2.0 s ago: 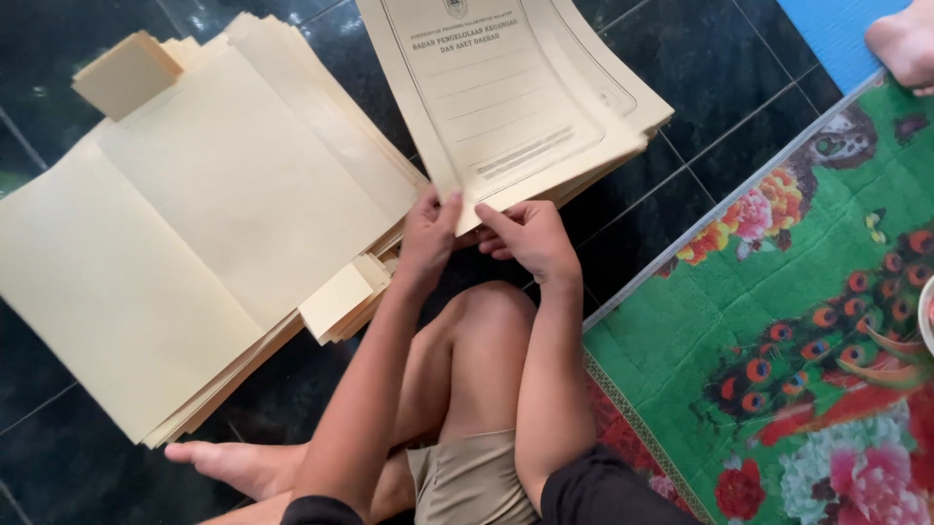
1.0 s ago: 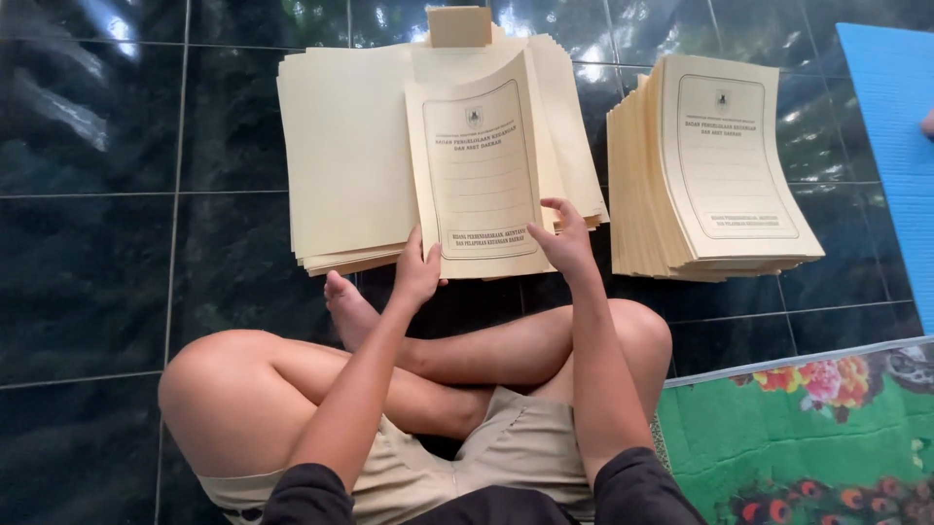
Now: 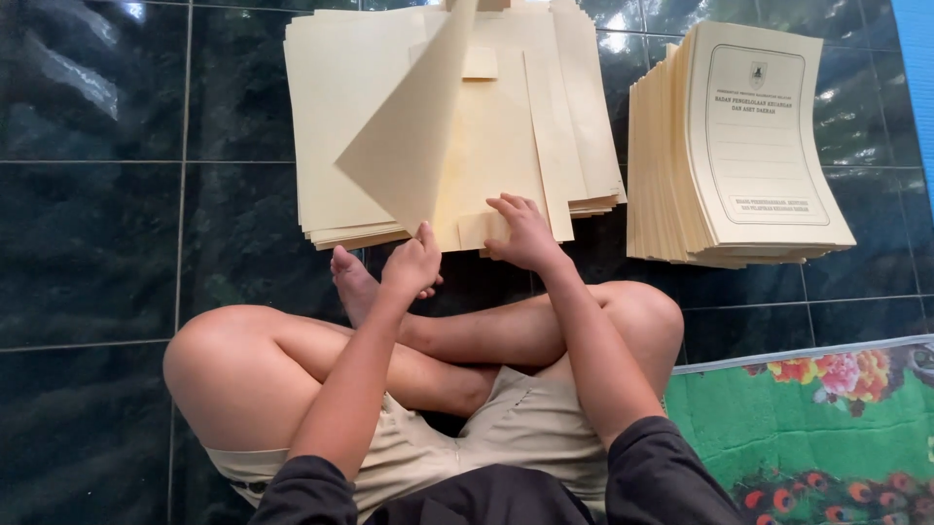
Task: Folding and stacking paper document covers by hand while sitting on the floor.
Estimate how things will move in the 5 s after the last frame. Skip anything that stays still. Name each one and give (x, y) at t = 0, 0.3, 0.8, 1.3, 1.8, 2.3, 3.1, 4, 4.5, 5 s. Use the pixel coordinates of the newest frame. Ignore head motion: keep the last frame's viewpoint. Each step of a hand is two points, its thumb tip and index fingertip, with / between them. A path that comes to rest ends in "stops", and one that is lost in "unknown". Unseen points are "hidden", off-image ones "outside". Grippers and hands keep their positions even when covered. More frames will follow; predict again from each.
cream printed paper folder: (455, 139) (453, 147) (414, 143) (412, 151) (421, 147) (429, 147) (420, 149) (414, 140) (411, 148) (399, 145)
left hand: (439, 226)/(448, 231) (413, 224)/(460, 221) (439, 221)/(431, 209) (455, 273)/(447, 222) (473, 251)/(453, 224) (473, 262)/(456, 225) (484, 263)/(455, 223) (488, 263)/(456, 224) (480, 251)/(453, 224) (478, 247)/(461, 212)
right hand: (482, 236)/(483, 212) (480, 239)/(487, 214) (477, 268)/(479, 243) (478, 269)/(467, 226) (471, 234)/(504, 197) (545, 205)/(566, 197) (565, 163)/(562, 175) (544, 94)/(552, 106) (555, 127)/(573, 90) (442, 121)/(459, 97)

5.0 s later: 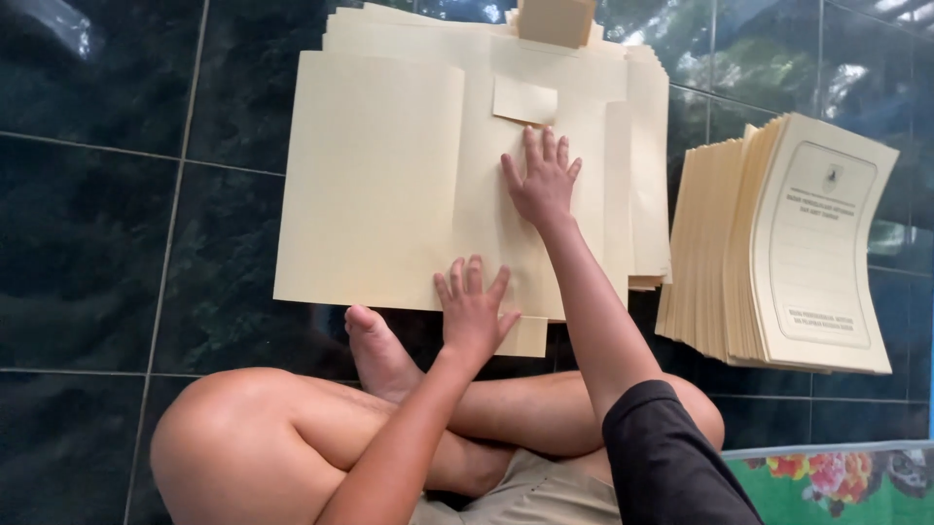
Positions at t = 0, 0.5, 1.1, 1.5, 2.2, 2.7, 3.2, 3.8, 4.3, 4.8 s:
cream printed paper folder: (460, 190) (471, 194) (457, 200) (457, 189) (444, 163) (457, 164) (441, 149) (413, 131) stops
cream printed paper folder: (825, 245) (825, 245) (825, 245) (825, 245) (825, 245) (825, 245) (825, 245) (825, 245) (783, 278) (568, 209)
left hand: (516, 314)/(505, 269) (515, 307)/(503, 260) (514, 306)/(504, 261) (518, 310)/(505, 270) (482, 363)/(494, 286) (478, 322)/(491, 295) (536, 317)/(524, 280) (823, 363)/(779, 368) (762, 328)/(754, 322) (513, 305)/(514, 286)
right hand: (505, 159)/(528, 131) (483, 108)/(514, 75) (479, 112)/(553, 89) (532, 145)/(585, 129) (572, 289)/(595, 267) (633, 315)/(631, 297) (654, 287)/(668, 276) (903, 386)/(896, 383) (893, 376)/(886, 372) (665, 278)/(692, 268)

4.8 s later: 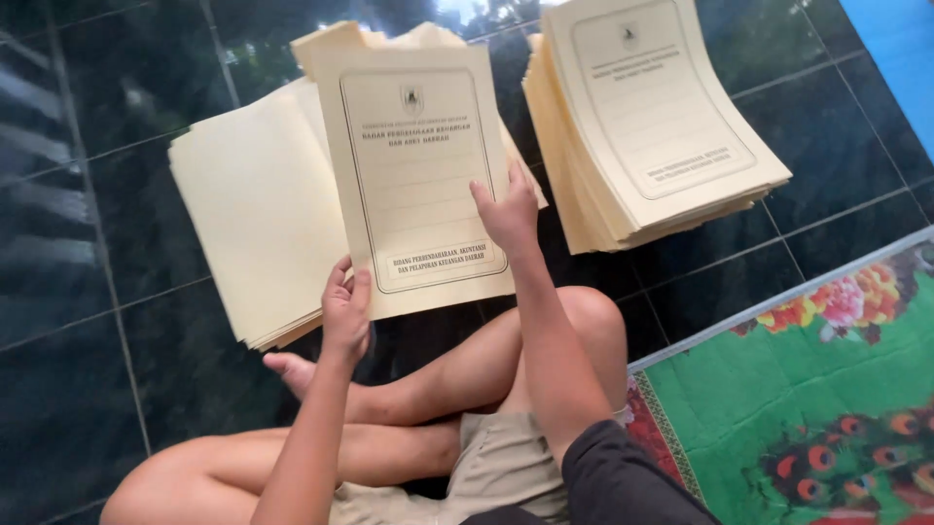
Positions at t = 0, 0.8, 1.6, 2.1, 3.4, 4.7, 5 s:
cream printed paper folder: (420, 178) (402, 194) (347, 219) (351, 215) (356, 204) (339, 205) (330, 206)
left hand: (361, 270)/(360, 257) (393, 311)/(345, 272) (317, 300)/(401, 320) (399, 316)/(389, 307) (384, 310)/(372, 300) (417, 312)/(387, 274) (415, 311)/(385, 269)
right hand: (472, 184)/(510, 162) (435, 183)/(396, 214) (388, 270)/(391, 262) (424, 306)/(402, 282) (441, 242)/(477, 217) (459, 213)/(460, 191) (431, 210)/(444, 198)

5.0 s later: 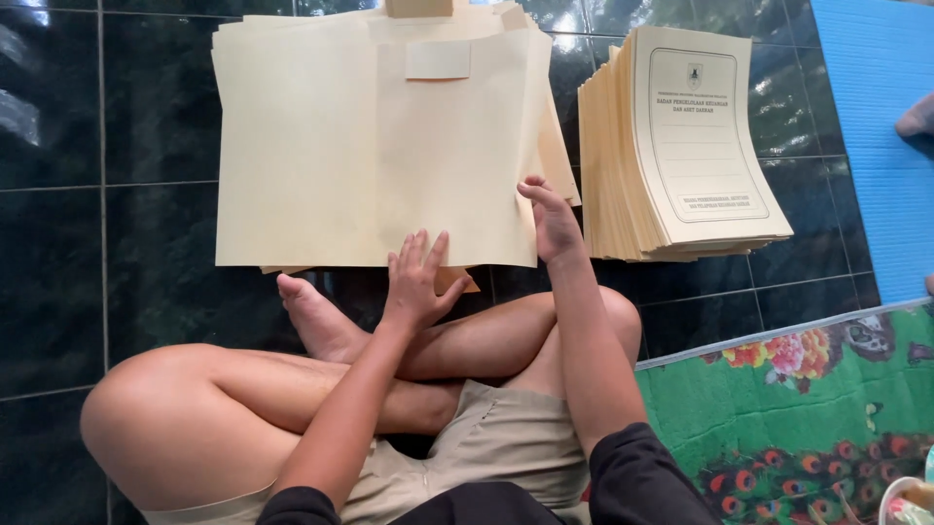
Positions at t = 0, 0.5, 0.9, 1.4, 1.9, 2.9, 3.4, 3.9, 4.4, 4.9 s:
cream printed paper folder: (379, 155) (378, 157) (355, 158) (353, 174) (354, 181) (374, 191) (388, 201) (373, 192) (374, 181) (368, 158)
left hand: (470, 280)/(446, 232) (458, 264)/(447, 232) (469, 267)/(460, 223) (460, 287)/(484, 250) (471, 288)/(489, 252) (463, 261)/(449, 234) (462, 256)/(445, 223) (456, 258)/(436, 218) (460, 306)/(451, 241) (454, 308)/(433, 259)
right hand: (519, 186)/(531, 179) (486, 229)/(508, 179) (478, 238)/(493, 181) (520, 175)/(525, 156) (479, 202)/(497, 175) (401, 145)/(423, 124) (384, 106)/(412, 81) (387, 115)/(409, 85) (477, 201)/(494, 176) (510, 252)/(536, 216)

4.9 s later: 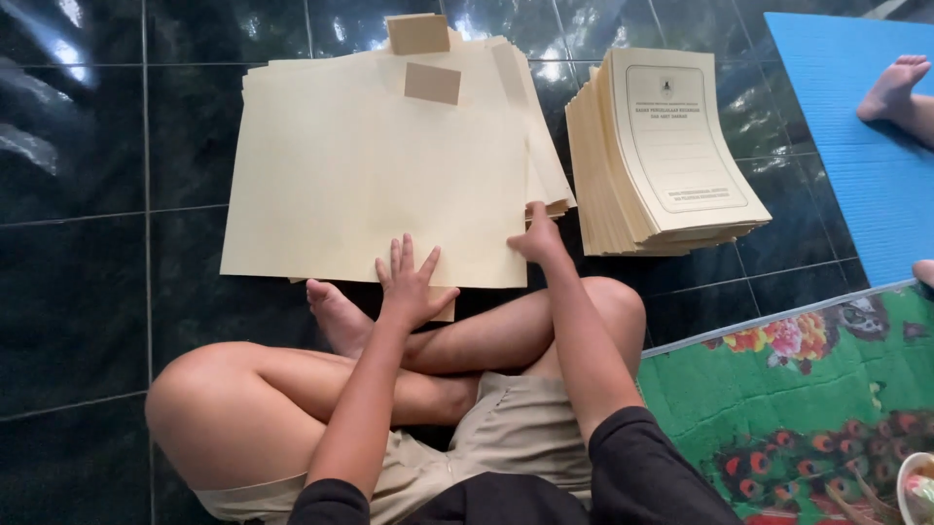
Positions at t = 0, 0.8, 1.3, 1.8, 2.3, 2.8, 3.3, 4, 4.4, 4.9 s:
cream printed paper folder: (374, 175) (366, 183) (356, 177) (339, 180) (339, 180) (339, 180) (339, 180) hidden hidden hidden
cream printed paper folder: (682, 140) (682, 140) (682, 140) (682, 140) (661, 184) (463, 158) (438, 183) (382, 203) stops
left hand: (459, 292)/(437, 250) (432, 260)/(452, 230) (458, 250)/(480, 223) (682, 220)/(663, 242) (646, 229)/(632, 220) (444, 253)/(437, 236) (440, 292)/(373, 248) (355, 275)/(394, 299) (452, 284)/(440, 259) (443, 300)/(434, 258)
right hand: (507, 242)/(529, 209) (549, 192)/(558, 175) (574, 183)/(585, 177) (733, 236)/(730, 245) (730, 221)/(726, 229) (539, 199)/(576, 182) (499, 196)/(481, 198) (434, 256)/(449, 233) (445, 248)/(460, 229) (490, 218)/(513, 212)

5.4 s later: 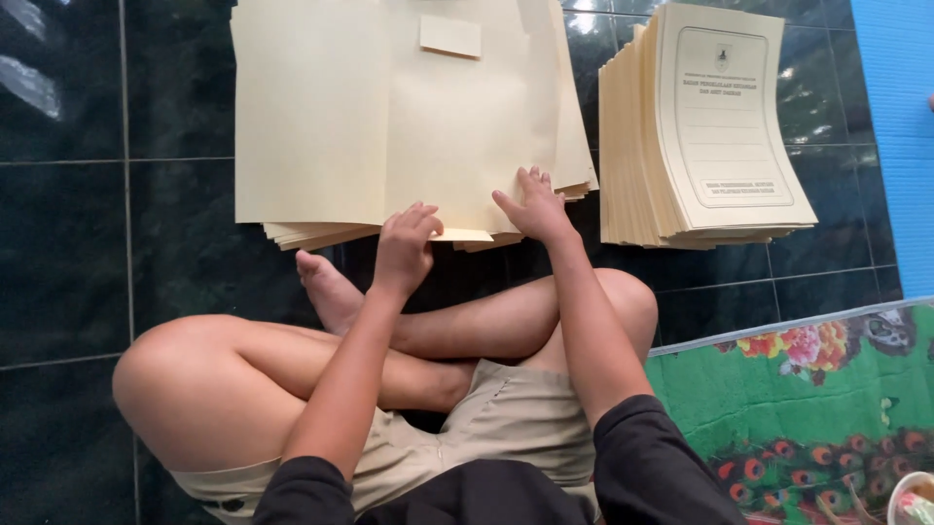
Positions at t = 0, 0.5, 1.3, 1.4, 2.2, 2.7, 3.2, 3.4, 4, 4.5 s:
left hand: (428, 238)/(437, 234) (447, 255)/(441, 212) (447, 241)/(441, 211) (448, 241)/(441, 212) (462, 229)/(444, 207) (455, 220)/(436, 203) (459, 221)/(441, 212) (459, 224)/(442, 212) (460, 229)/(442, 213) (460, 230)/(438, 204)
right hand: (494, 190)/(523, 172) (465, 258)/(491, 168) (456, 240)/(462, 185) (455, 237)/(465, 184) (489, 136)/(513, 122) (488, 88)/(506, 68) (468, 86)/(491, 64) (440, 106)/(454, 80) (423, 104)/(442, 74) (404, 86)/(424, 36)

